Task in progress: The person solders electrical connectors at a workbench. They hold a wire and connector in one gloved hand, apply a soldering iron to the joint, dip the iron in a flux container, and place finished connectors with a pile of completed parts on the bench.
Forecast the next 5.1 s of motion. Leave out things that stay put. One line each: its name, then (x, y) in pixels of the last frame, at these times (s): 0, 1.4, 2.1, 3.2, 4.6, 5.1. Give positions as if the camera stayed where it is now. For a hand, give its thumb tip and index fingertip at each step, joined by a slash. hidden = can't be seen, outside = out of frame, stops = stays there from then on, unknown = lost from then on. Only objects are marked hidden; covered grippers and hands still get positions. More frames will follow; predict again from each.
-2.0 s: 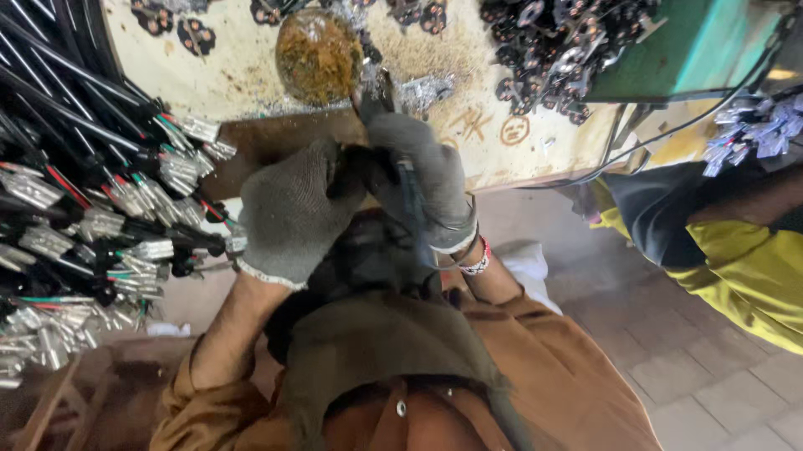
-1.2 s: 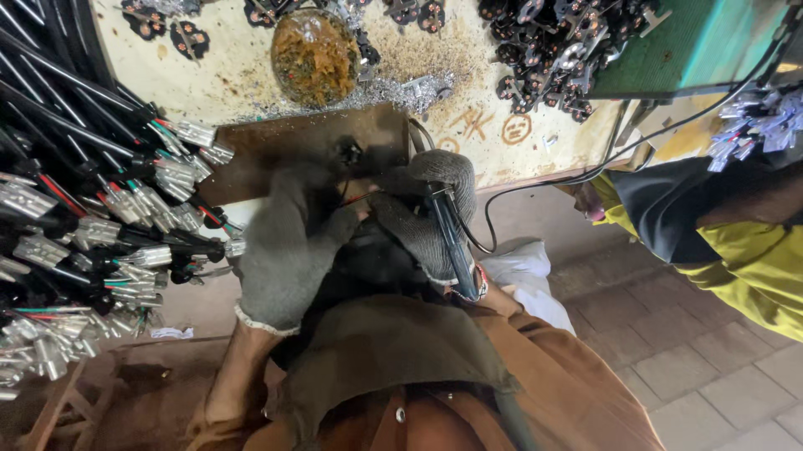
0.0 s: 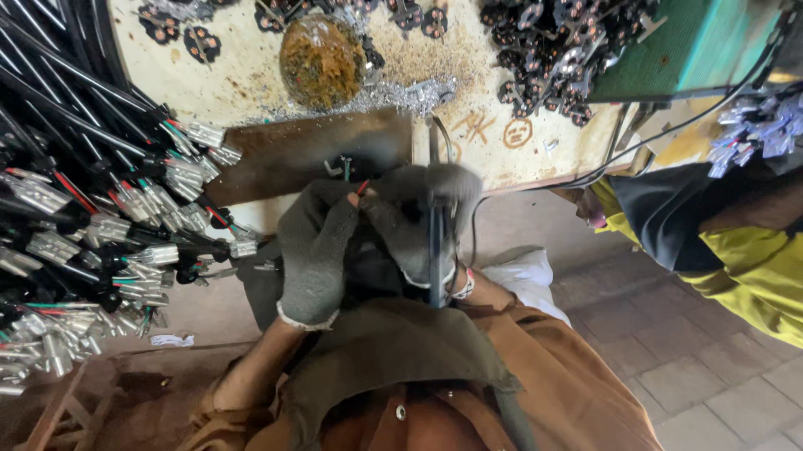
blue-handled soldering iron: (435, 213) (412, 209) (413, 200) (414, 229) (507, 237) (486, 104)
black cable with red and green wires: (358, 189) (351, 176) (350, 168) (345, 167) (343, 169) (324, 175)
round black connector with copper contacts: (346, 167) (354, 163) (357, 159) (353, 161) (351, 162) (330, 170)
left hand: (354, 197)/(355, 196) (344, 194)/(341, 183) (350, 184)/(335, 166) (355, 189)/(347, 169) (343, 179)/(344, 167) (327, 183)/(324, 173)
right hand: (371, 196)/(391, 191) (371, 189)/(386, 167) (368, 192)/(389, 163) (389, 219)/(394, 213) (455, 191)/(459, 177) (427, 78)/(461, 66)

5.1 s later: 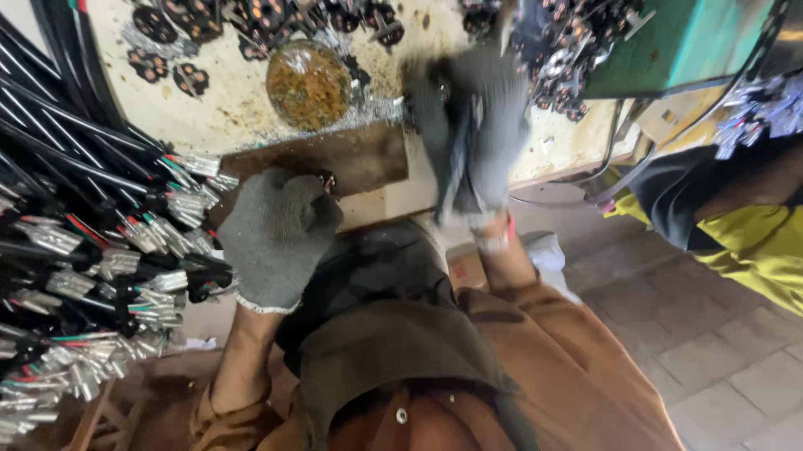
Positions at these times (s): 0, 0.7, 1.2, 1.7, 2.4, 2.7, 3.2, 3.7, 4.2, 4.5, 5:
blue-handled soldering iron: (474, 110) (425, 210) (475, 229) (415, 211) (470, 169) (461, 168) (417, 231) (481, 242) (433, 211) (439, 211) (446, 222)
black cable with red and green wires: (321, 188) (317, 181) (345, 189) hidden hidden hidden hidden hidden hidden hidden hidden
round black connector with copper contacts: (327, 182) (326, 173) (352, 183) hidden hidden hidden hidden hidden hidden hidden hidden
black cable with red and green wires: hidden hidden hidden hidden hidden hidden (307, 184) (359, 231) (370, 210) (364, 211) (364, 224)
left hand: (325, 195)/(321, 186) (324, 187)/(320, 179) (349, 198)/(346, 191) (355, 202)/(342, 197) (321, 127)/(283, 93) (147, 53)/(85, 14) (382, 215)/(372, 191) (334, 235)/(339, 232) (360, 245)/(352, 217) (353, 228)/(346, 216) (352, 228)/(354, 220)
right hand: (414, 87)/(446, 75) (398, 211)/(401, 181) (432, 219)/(425, 208) (383, 184)/(392, 187) (433, 154)/(427, 165) (430, 158)/(421, 179) (377, 205)/(377, 204) (430, 209)/(445, 197) (366, 216)/(369, 197) (368, 223)/(378, 200) (372, 221)/(382, 204)

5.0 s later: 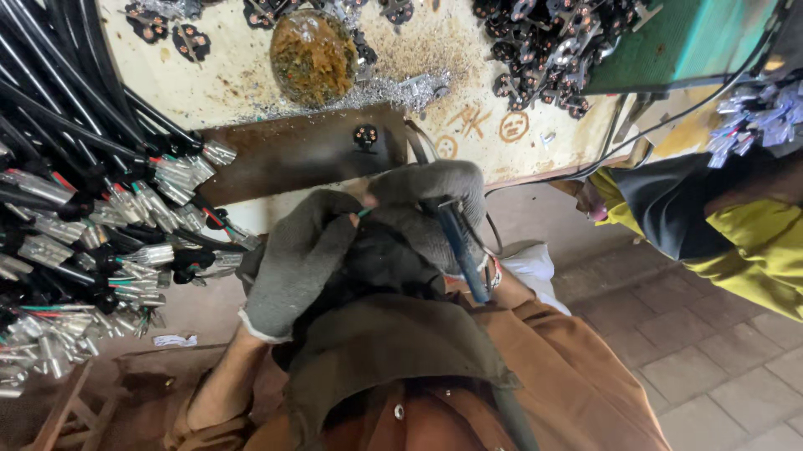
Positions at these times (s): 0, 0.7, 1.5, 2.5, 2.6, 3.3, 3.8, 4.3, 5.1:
blue-handled soldering iron: (445, 213) (442, 205) (442, 191) (439, 218) (434, 218) (418, 226) (425, 218) stops
black cable with red and green wires: (361, 213) (367, 209) (301, 103) (347, 164) (350, 165) (350, 167) (346, 157) (348, 163) (351, 168)
round black connector with copper contacts: (365, 135) (365, 135) (365, 135) (354, 156) (355, 157) (356, 159) (353, 151) (355, 158) (358, 163)
left hand: (349, 217)/(351, 210) (358, 220)/(357, 219) (299, 129)/(290, 126) (343, 175)/(338, 170) (343, 177)/(338, 171) (357, 182)/(347, 175) (352, 173)/(349, 164) (353, 182)/(349, 173) (353, 183)/(349, 172)
right hand: (370, 210)/(381, 192) (378, 209)/(387, 192) (383, 164)/(417, 153) (418, 208)/(408, 186) (417, 207)/(408, 187) (396, 231)/(393, 203) (395, 212)/(399, 191) (395, 223)/(393, 199) (396, 218)/(395, 200)

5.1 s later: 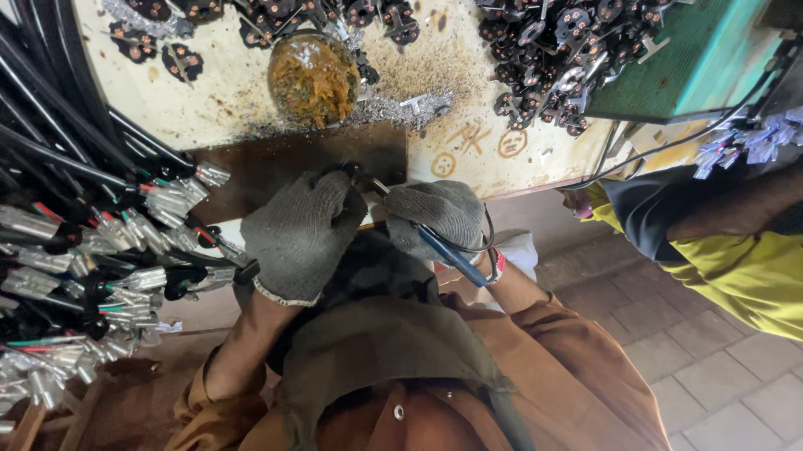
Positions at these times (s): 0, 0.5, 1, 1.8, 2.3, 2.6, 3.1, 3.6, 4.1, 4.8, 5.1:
blue-handled soldering iron: (418, 227) (417, 229) (458, 209) (438, 206) (420, 212) (427, 207) (420, 217) (441, 201) (438, 196) (447, 214) (475, 188)
black cable with red and green wires: (346, 177) (346, 173) (345, 173) (348, 173) (355, 195) (360, 213) (344, 190) (353, 184) (358, 183) (359, 188) (236, 63)
round black connector with copper contacts: (353, 170) (353, 167) (353, 168) (356, 173) (359, 188) (363, 187) (348, 161) (362, 158) (365, 158) (356, 161) (215, 26)
left hand: (348, 192)/(344, 182) (345, 187)/(343, 182) (346, 187)/(345, 180) (343, 188)/(338, 188) (342, 199)/(341, 189) (348, 207)/(350, 198) (347, 203)/(332, 184) (339, 202)/(338, 193) (346, 203)/(347, 187) (340, 183)/(333, 170) (239, 114)/(240, 108)
right hand: (390, 224)/(390, 207) (395, 218)/(395, 201) (420, 175)/(411, 180) (413, 195)/(410, 180) (372, 213)/(401, 179) (367, 211)/(404, 179) (364, 209)/(390, 191) (366, 198)/(381, 188) (375, 192)/(381, 174) (402, 184)/(408, 179) (423, 167)/(443, 152)

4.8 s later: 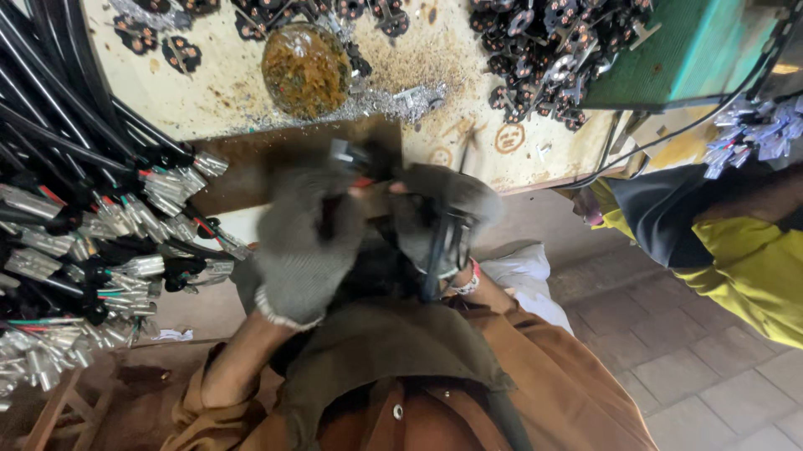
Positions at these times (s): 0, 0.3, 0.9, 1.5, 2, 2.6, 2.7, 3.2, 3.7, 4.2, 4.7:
blue-handled soldering iron: (447, 213) (474, 187) (410, 206) (410, 203) (409, 200) (420, 231) (414, 231) (410, 234) (405, 235) (412, 229) (419, 231)
black cable with red and green wires: (355, 182) (236, 59) (355, 209) (368, 221) (351, 169) stops
round black connector with copper contacts: (351, 154) (214, 24) (353, 165) stops
left hand: (336, 177)/(330, 164) (239, 109)/(239, 102) (335, 213)/(332, 198) (354, 209)/(353, 193) (342, 174)/(336, 168) (345, 179)/(340, 168) (346, 180)/(340, 171) (356, 184)/(341, 175) stops
right hand: (402, 184)/(408, 178) (423, 166)/(443, 151) (367, 196)/(391, 172) (370, 190)/(391, 167) (358, 191)/(387, 159) (389, 219)/(393, 202) (386, 221)/(391, 205) (381, 235)/(384, 209) (381, 220)/(387, 209) (383, 229)/(389, 204) (403, 216)/(404, 206)

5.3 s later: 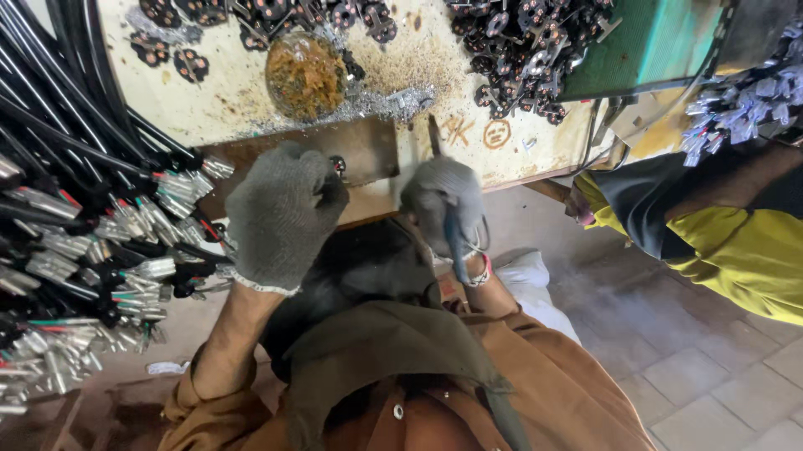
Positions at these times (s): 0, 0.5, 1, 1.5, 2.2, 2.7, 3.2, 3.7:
blue-handled soldering iron: (449, 207) (469, 114) (405, 179) (375, 213) (451, 185) (401, 179) (476, 188) (446, 168)
left hand: (334, 178)/(321, 183) (335, 180)/(325, 179) (333, 175)/(323, 180) (338, 178)/(322, 182) (346, 179)/(337, 182) (348, 190)/(336, 178) (343, 183)/(341, 139) (55, 208)/(27, 199)
right hand: (411, 181)/(417, 180) (406, 96)/(424, 76) (365, 168)/(388, 149) (373, 188)/(370, 162) (395, 174)/(409, 183) (354, 167)/(379, 148) (390, 176)/(413, 144) (407, 150)/(430, 123)

